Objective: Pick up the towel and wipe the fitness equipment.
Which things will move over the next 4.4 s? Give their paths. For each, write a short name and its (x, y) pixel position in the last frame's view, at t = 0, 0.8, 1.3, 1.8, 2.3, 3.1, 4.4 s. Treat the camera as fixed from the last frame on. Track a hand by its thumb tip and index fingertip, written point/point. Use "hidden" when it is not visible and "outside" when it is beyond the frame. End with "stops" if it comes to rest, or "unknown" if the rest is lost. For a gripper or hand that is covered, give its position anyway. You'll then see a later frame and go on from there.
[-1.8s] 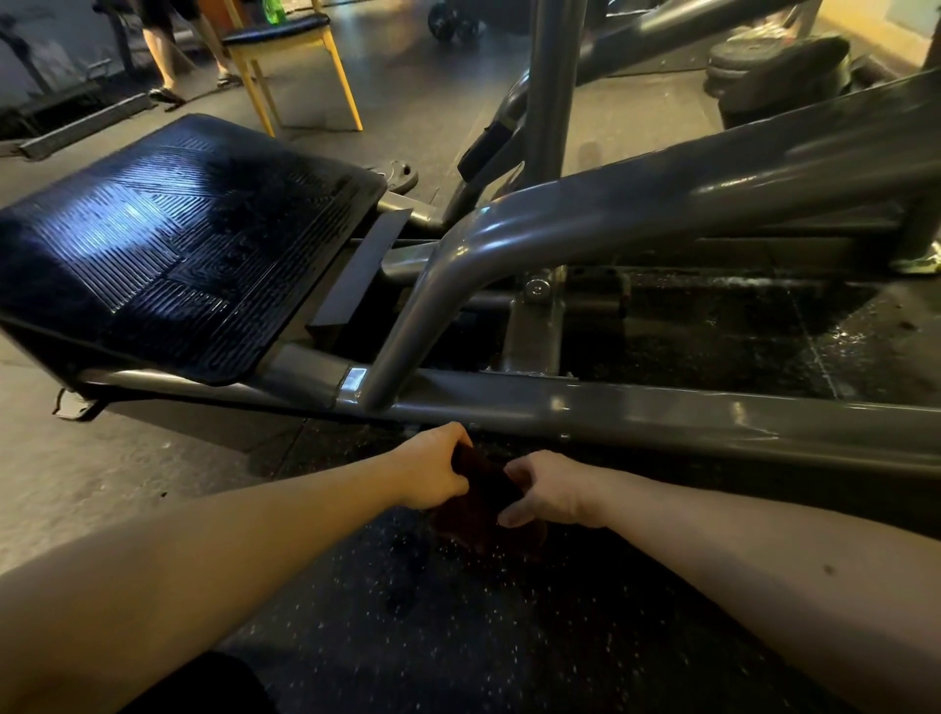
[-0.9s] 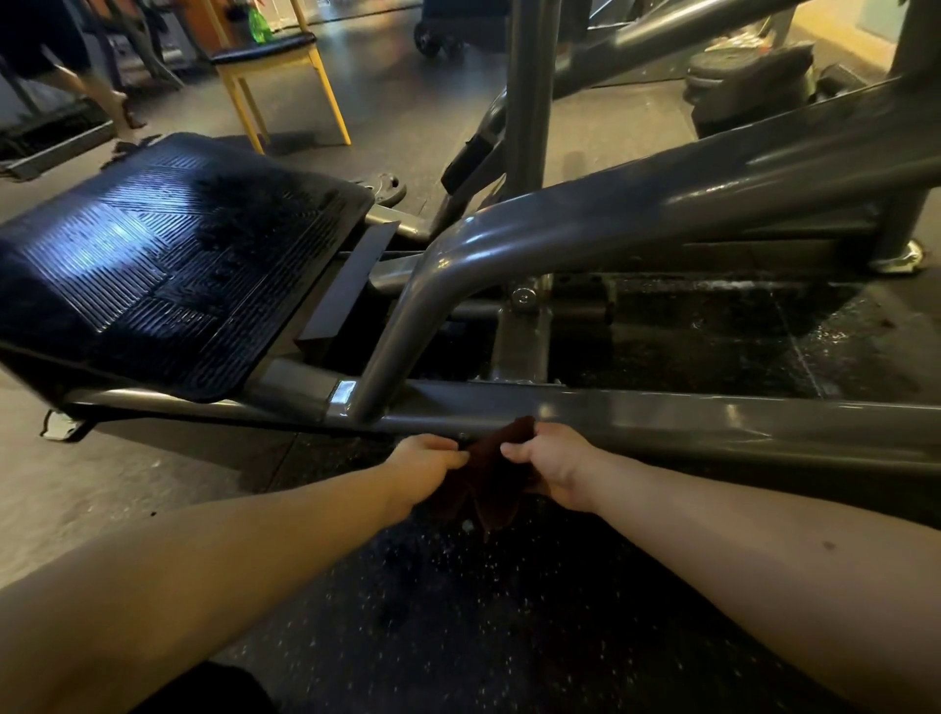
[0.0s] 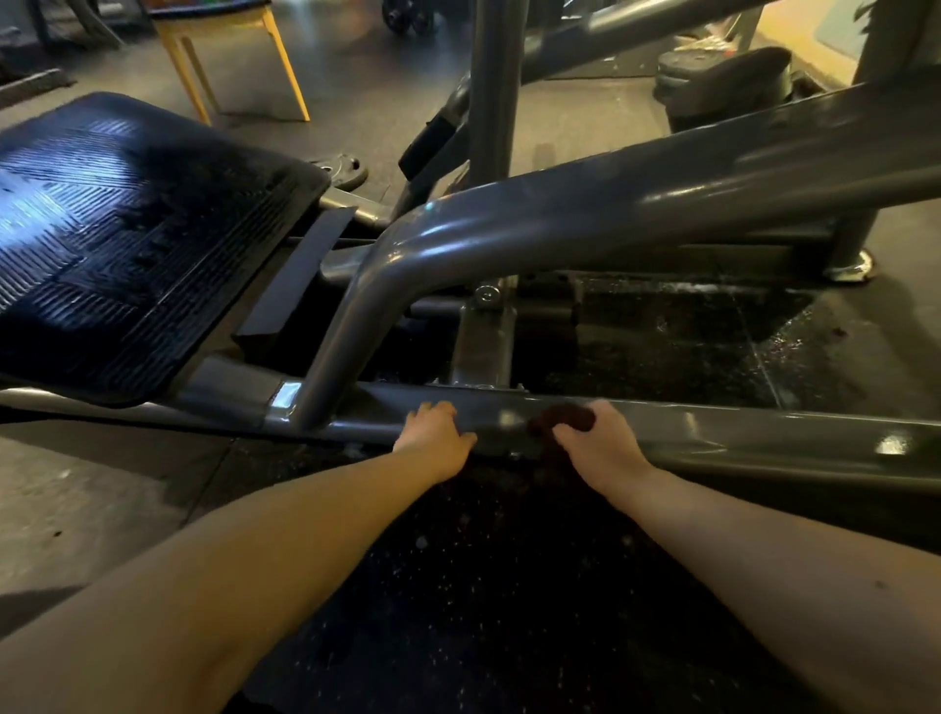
dark red towel: (562, 424) (494, 385) (530, 395) (740, 427) (742, 446) (888, 440) (710, 466)
left hand: (473, 433)/(451, 414) (459, 430)/(428, 395) (460, 431)/(427, 394) (547, 433)/(536, 400) (561, 433)/(551, 403) (673, 447)/(652, 417) (643, 463)/(640, 427)
right hand: (557, 425)/(566, 424) (489, 415)/(488, 387) (502, 431)/(508, 399) (697, 442)/(723, 420) (692, 444)/(719, 434) (848, 447)/(864, 426) (721, 459)/(711, 450)

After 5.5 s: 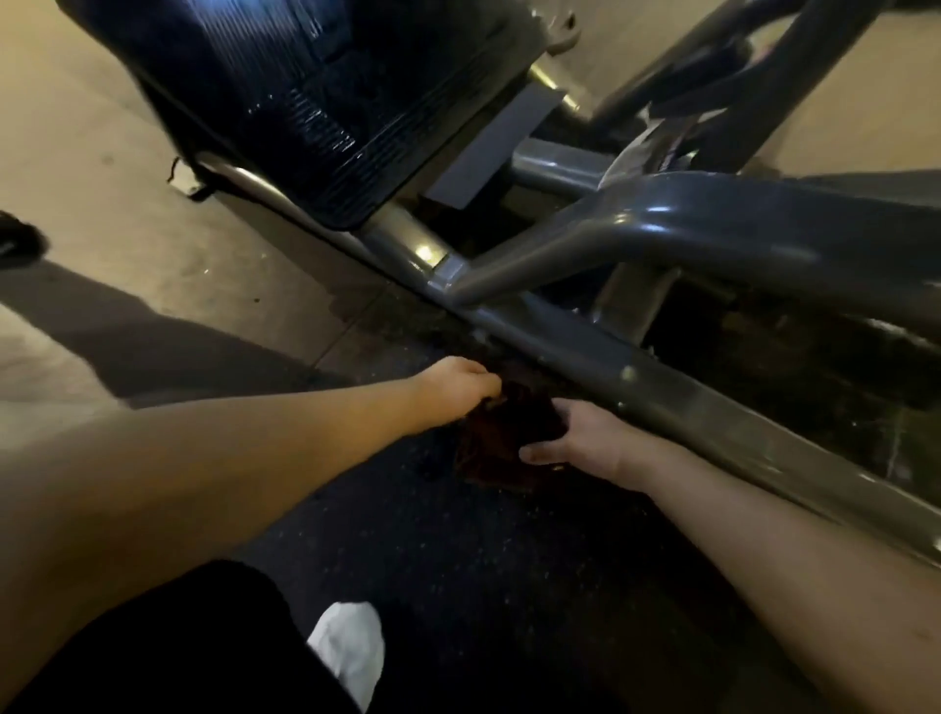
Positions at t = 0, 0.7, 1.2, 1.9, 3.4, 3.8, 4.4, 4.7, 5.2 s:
dark red towel: (507, 439) (296, 422) (172, 427) outside hidden hidden hidden hidden hidden
left hand: (494, 390)/(493, 403) (311, 391)/(310, 367) (145, 424)/(176, 348) outside unknown
right hand: (517, 457)/(519, 426) (348, 426)/(353, 395) (177, 434)/(207, 417) outside unknown

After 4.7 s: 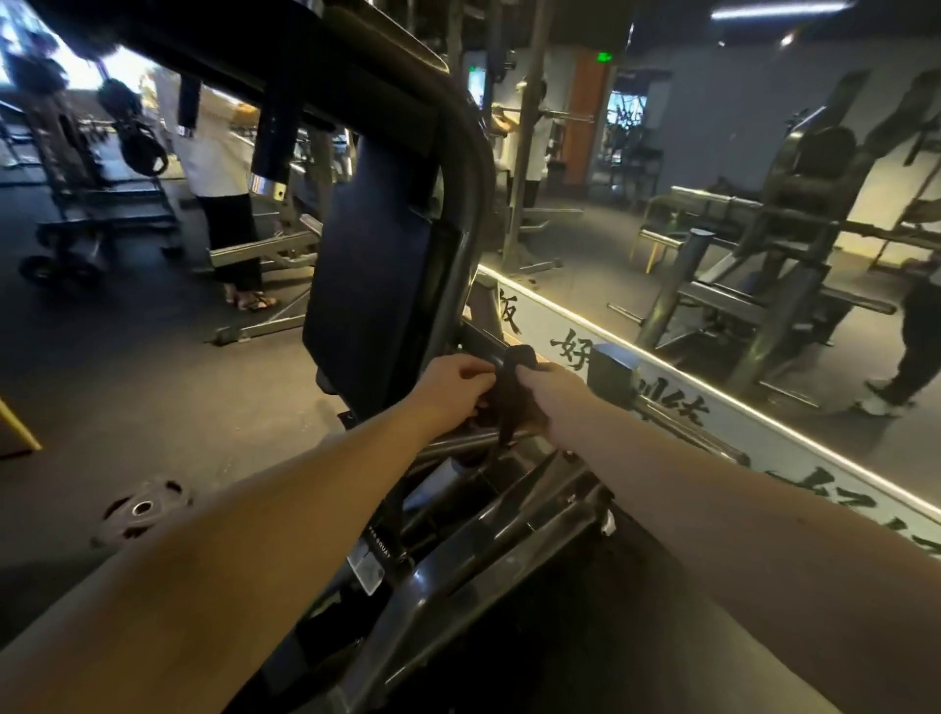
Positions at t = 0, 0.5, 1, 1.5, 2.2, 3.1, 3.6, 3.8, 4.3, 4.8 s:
dark red towel: (509, 392) (499, 329) (493, 217) (466, 273) (462, 279) (426, 391) (428, 389) (406, 439) (441, 331) (471, 257)
left hand: (489, 377)/(498, 368) (472, 302)/(472, 295) (433, 247)/(419, 220) (429, 252)/(413, 222) (406, 311)/(385, 286) (383, 390)/(367, 373) (381, 399)/(365, 379) (379, 407)/(364, 382) (407, 309)/(395, 288) (438, 224)/(429, 208)
right hand: (510, 373)/(516, 369) (516, 305)/(519, 305) (499, 211)/(506, 204) (459, 281)/(470, 263) (456, 286)/(468, 272) (411, 401)/(427, 384) (418, 392)/(429, 379) (400, 448)/(406, 432) (437, 335)/(443, 326) (461, 259)/(466, 246)

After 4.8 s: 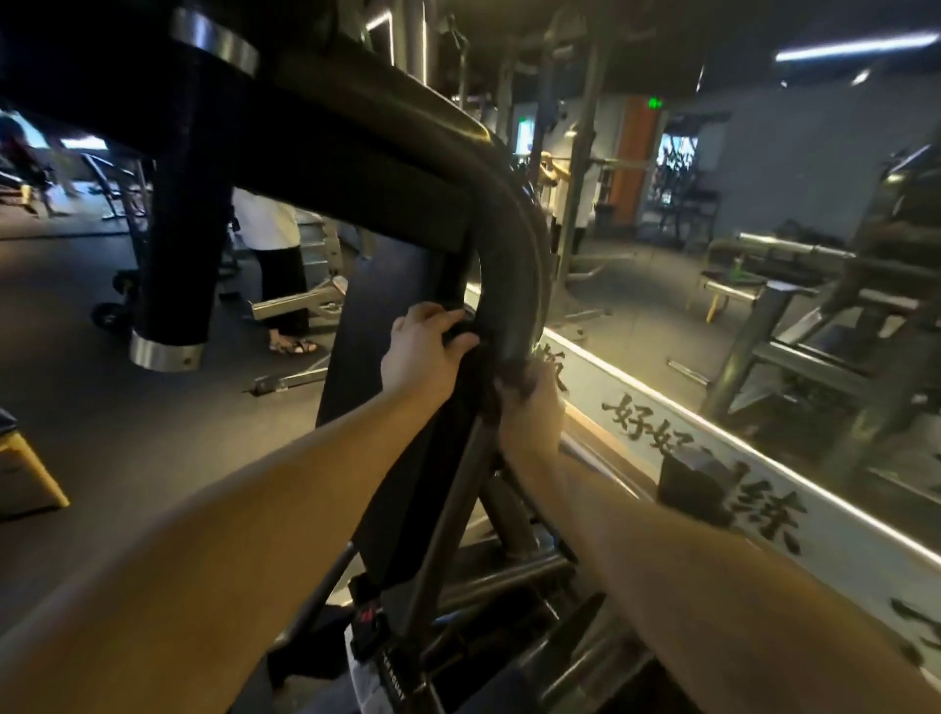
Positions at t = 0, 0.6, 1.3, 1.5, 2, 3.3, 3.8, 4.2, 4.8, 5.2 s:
dark red towel: (516, 377) (535, 334) (529, 343) (512, 417) (444, 547) (422, 612) (424, 664) (398, 687) outside outside
left hand: (471, 335)/(461, 310) (472, 335)/(459, 308) (470, 335)/(457, 307) (474, 350)/(460, 309) (451, 565)/(440, 543) (406, 620)/(391, 598) (405, 648)/(405, 628) (387, 669)/(397, 624) outside outside
right hand: (502, 379)/(510, 363) (519, 334)/(538, 321) (513, 336)/(534, 327) (511, 404)/(521, 402) (458, 515)/(464, 531) (434, 578)/(434, 538) (438, 598)/(436, 568) (395, 626)/(394, 646) outside outside

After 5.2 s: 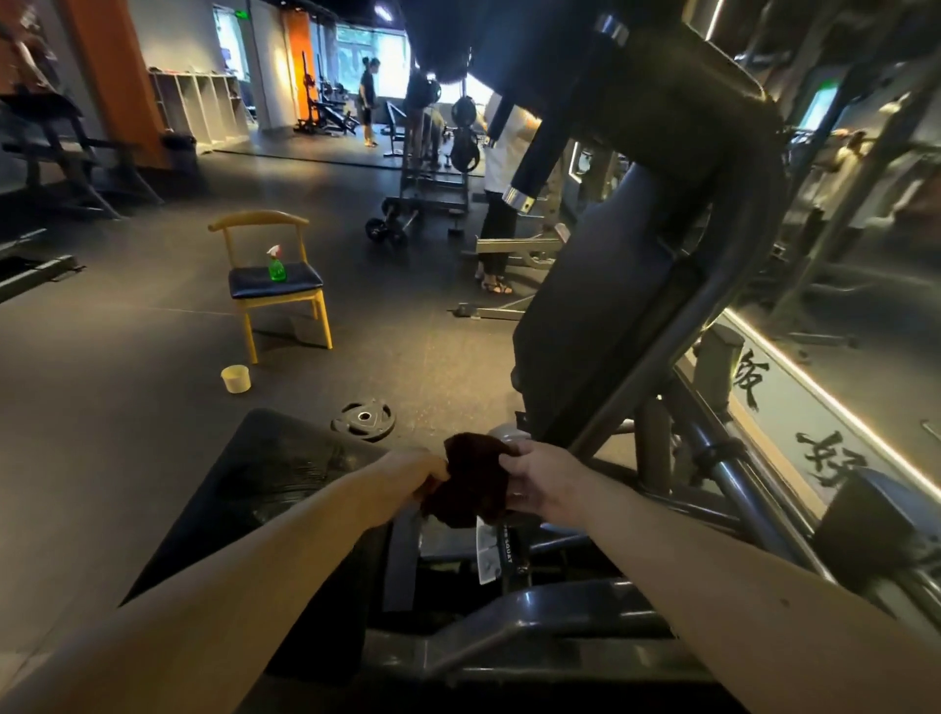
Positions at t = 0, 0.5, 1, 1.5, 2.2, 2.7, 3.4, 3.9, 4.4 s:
dark red towel: (469, 480) (530, 445) (686, 318) (782, 143) (766, 214) (748, 101) (665, 65) (671, 15) outside
left hand: (445, 477)/(448, 478) (516, 397)/(512, 400) (666, 282)/(653, 259) (768, 120)/(777, 69) (744, 106)/(748, 66) (714, 35)/(686, 5) outside outside outside
right hand: (502, 465)/(487, 458) (562, 440)/(549, 440) (729, 297)/(710, 287) (769, 161)/(788, 120) (732, 228)/(793, 197) (731, 124)/(747, 54) outside/(637, 14) unknown

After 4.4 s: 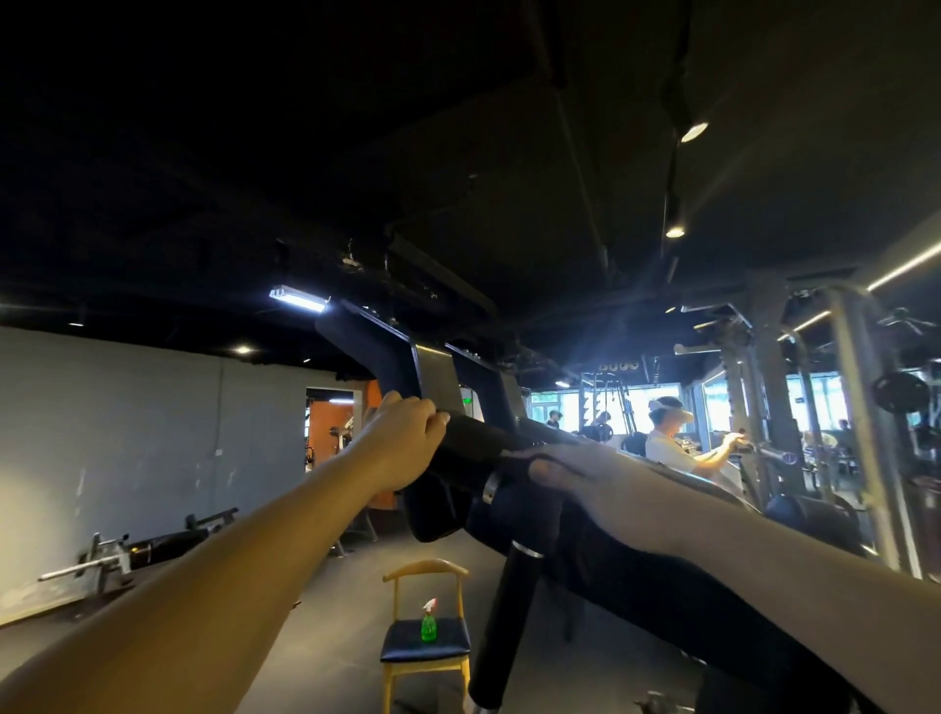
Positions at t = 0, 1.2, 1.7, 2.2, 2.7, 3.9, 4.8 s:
dark red towel: (529, 493) (489, 391) (464, 420) (429, 361) (375, 318) (446, 369) (451, 412)
left hand: (444, 412)/(434, 438) (411, 374)/(399, 365) (415, 378)/(383, 336) (398, 360)/(367, 329) (388, 357)/(352, 328) (402, 349)/(379, 322) (428, 372)/(410, 350)
right hand: (531, 467)/(516, 488) (484, 336)/(490, 362) (451, 412)/(461, 427) (435, 358)/(430, 352) (367, 300)/(369, 309) (437, 342)/(435, 355) (449, 439)/(446, 432)

